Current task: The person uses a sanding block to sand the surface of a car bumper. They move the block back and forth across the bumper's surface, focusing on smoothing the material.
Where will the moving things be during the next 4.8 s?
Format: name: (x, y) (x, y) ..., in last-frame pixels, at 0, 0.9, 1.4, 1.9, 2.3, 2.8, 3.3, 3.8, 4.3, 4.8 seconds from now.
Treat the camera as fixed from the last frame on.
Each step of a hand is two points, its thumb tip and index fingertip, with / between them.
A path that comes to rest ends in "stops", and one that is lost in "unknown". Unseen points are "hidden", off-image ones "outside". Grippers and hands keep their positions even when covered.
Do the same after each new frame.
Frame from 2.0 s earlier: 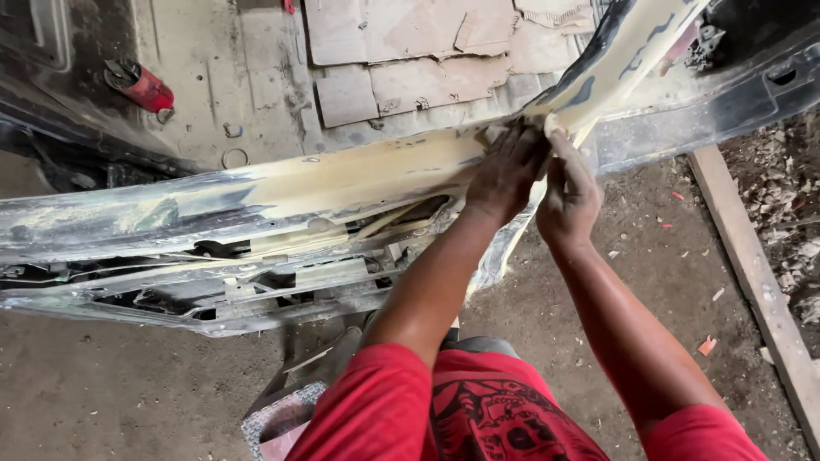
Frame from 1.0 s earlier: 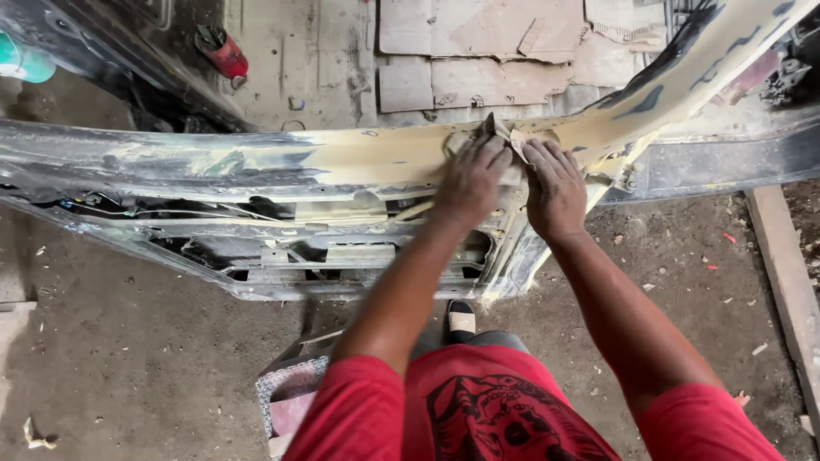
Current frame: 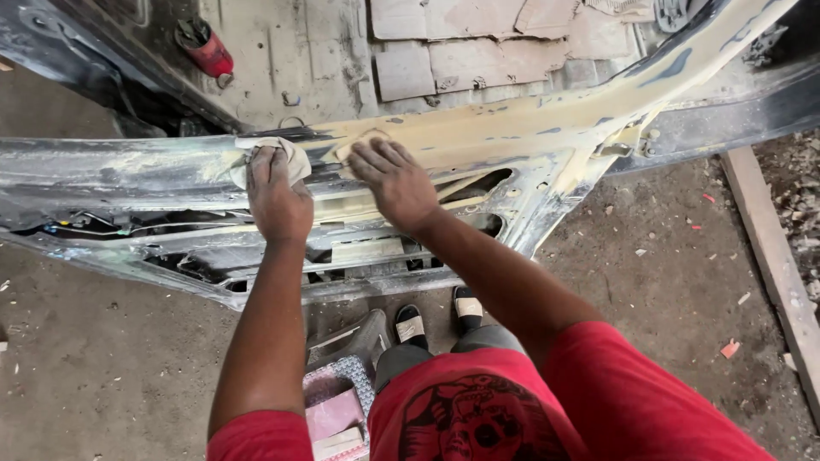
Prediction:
crumpled off-white rag: (274, 160) (273, 167) (274, 162) (334, 161) (370, 147) (469, 139) (505, 122) (498, 130) (502, 136) (496, 141)
small tan sandpaper block: (363, 147) (472, 139) (458, 138) (472, 148) (574, 120) (553, 131) (600, 102) (592, 116) (571, 129) (609, 115)
left hand: (295, 183)/(282, 156) (298, 187)/(285, 157) (294, 184)/(283, 156) (351, 182)/(347, 154) (387, 177)/(387, 147) (480, 166)/(480, 138) (514, 156)/(517, 125) (515, 153)/(514, 130) (513, 156)/(511, 132) (510, 159)/(510, 134)
right hand: (383, 176)/(360, 155) (479, 155)/(455, 142) (469, 149)/(440, 145) (488, 158)/(456, 150) (563, 142)/(541, 131) (570, 138)/(550, 145) (600, 131)/(576, 115) (569, 137)/(551, 124) (575, 134)/(556, 128) (591, 134)/(573, 126)

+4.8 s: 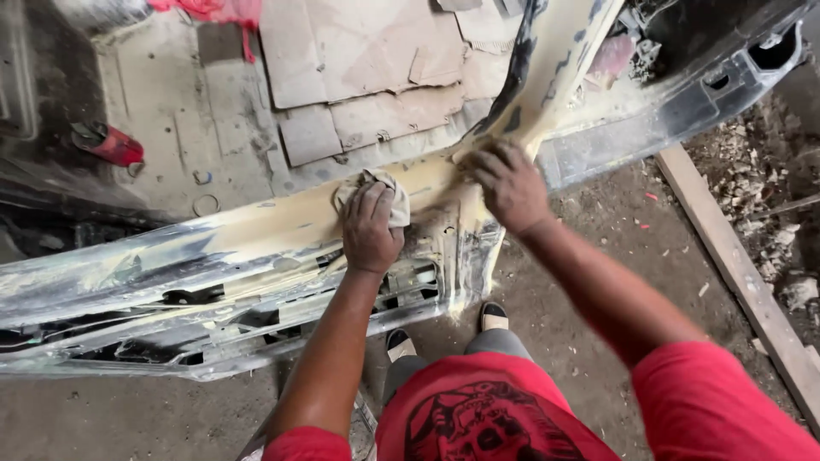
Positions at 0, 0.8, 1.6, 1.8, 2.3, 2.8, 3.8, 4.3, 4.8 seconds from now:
crumpled off-white rag: (375, 195) (372, 189) (534, 96) (435, 164) (238, 233) (262, 224) (243, 246) (424, 205) (409, 215)
small tan sandpaper block: (479, 154) (467, 160) (611, 90) (544, 115) (483, 153) (448, 170) (457, 165) (433, 179) (406, 202)
left hand: (392, 209)/(388, 186) (393, 208)/(388, 187) (524, 133)/(542, 109) (458, 182)/(466, 174) (266, 247)/(251, 223) (289, 244)/(274, 221) (265, 250)/(240, 231) (434, 207)/(427, 190) (415, 204)/(410, 185)
right hand: (468, 173)/(449, 168) (470, 165)/(449, 164) (599, 110)/(591, 106) (539, 134)/(535, 124) (461, 176)/(457, 163) (440, 188)/(431, 177) (452, 181)/(440, 173) (451, 191)/(441, 180) (417, 235)/(406, 217)

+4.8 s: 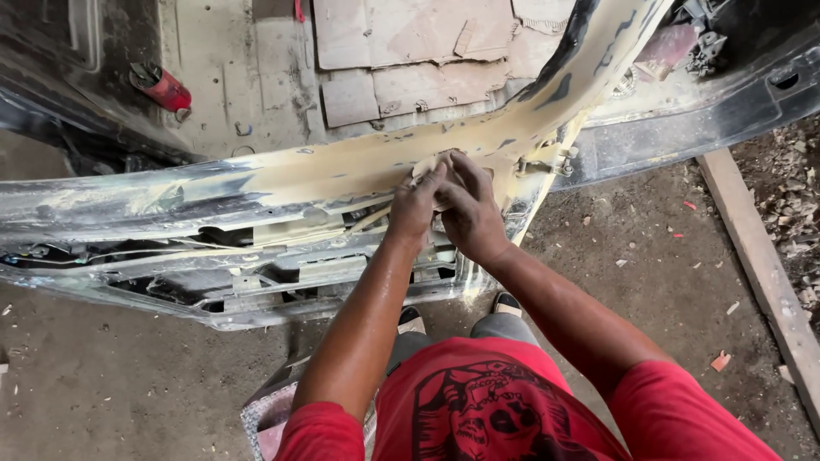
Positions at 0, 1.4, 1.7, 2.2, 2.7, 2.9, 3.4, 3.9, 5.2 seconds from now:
crumpled off-white rag: (433, 179) (528, 116) (505, 122) (483, 130) (516, 110) (509, 112) (508, 108) (515, 112) (526, 92)
small tan sandpaper block: (432, 166) (330, 182) (388, 152) (355, 161) (359, 160) (428, 140) (435, 121) (404, 143) (446, 144)
left hand: (440, 168)/(437, 150) (358, 191)/(349, 190) (416, 166)/(405, 164) (397, 173)/(384, 174) (422, 172)/(391, 171) (463, 148)/(451, 152) (476, 136)/(458, 133) (444, 165)/(428, 162) (467, 151)/(456, 159)
right hand: (438, 201)/(430, 181) (531, 123)/(528, 112) (509, 132)/(505, 113) (485, 146)/(487, 123) (521, 125)/(515, 107) (517, 130)/(511, 110) (518, 127)/(510, 106) (517, 130)/(515, 109) (536, 106)/(523, 87)

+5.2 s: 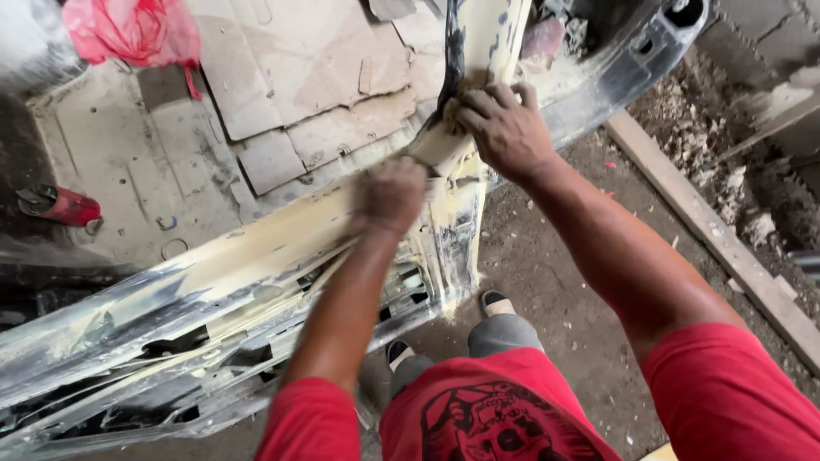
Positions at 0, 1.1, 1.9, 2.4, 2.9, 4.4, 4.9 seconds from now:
crumpled off-white rag: (460, 110) (477, 107) (480, 110) (475, 120) (489, 134) (468, 135) (464, 138)
small tan sandpaper block: (397, 173) (422, 169) (403, 174) (423, 176) (415, 182) (426, 175) (381, 204)
left hand: (420, 174)/(412, 185) (446, 168)/(441, 170) (444, 171)/(432, 179) (440, 171)/(439, 185) (461, 176)/(440, 185) (451, 175)/(449, 190) (421, 201)/(409, 210)
right hand: (473, 121)/(456, 106) (498, 127)/(476, 112) (496, 127)/(472, 118) (498, 136)/(473, 120) (500, 172)/(486, 138) (487, 178)/(462, 140) (483, 162)/(460, 140)

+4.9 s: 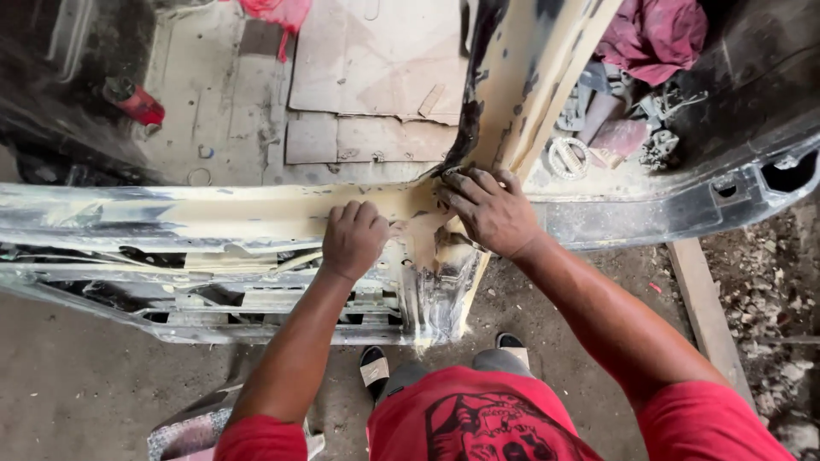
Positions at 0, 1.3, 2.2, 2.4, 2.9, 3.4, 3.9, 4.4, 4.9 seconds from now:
small tan sandpaper block: (355, 214) (369, 208) (390, 206) (386, 206) (384, 207) (379, 209) (379, 211) (398, 212) (369, 209)
left hand: (392, 227)/(377, 230) (416, 228)/(386, 227) (421, 223)/(406, 223) (430, 227)/(401, 210) (418, 218)/(403, 219) (426, 225)/(400, 224) (413, 227)/(394, 224) (423, 224)/(413, 222) (411, 225)/(385, 227)
right hand: (457, 217)/(441, 188) (451, 241)/(441, 187) stops

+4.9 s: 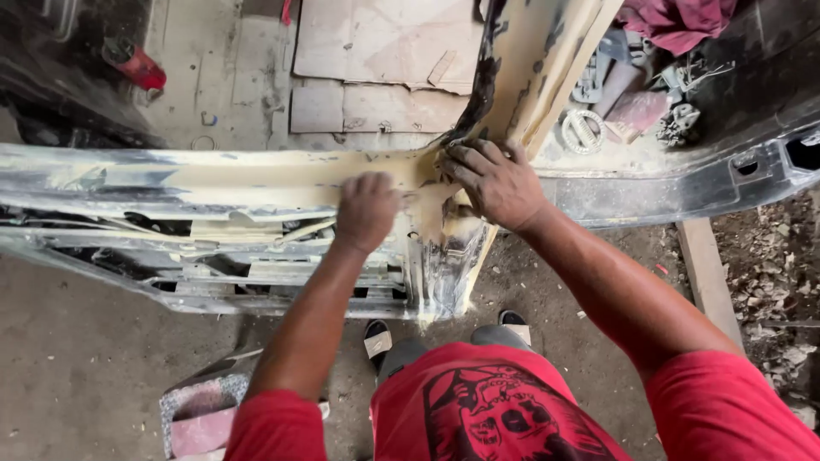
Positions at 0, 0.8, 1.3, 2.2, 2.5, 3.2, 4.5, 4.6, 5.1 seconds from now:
small tan sandpaper block: (368, 186) (392, 190) (366, 182) (409, 187) (408, 187) (398, 189) (395, 191) (371, 184) (405, 186)
left hand: (410, 202)/(384, 204) (428, 205)/(414, 199) (408, 202)/(385, 198) (429, 205)/(424, 191) (429, 200)/(423, 193) (423, 201)/(410, 198) (420, 200)/(411, 201) (411, 198)/(396, 196) (422, 191)/(411, 188)

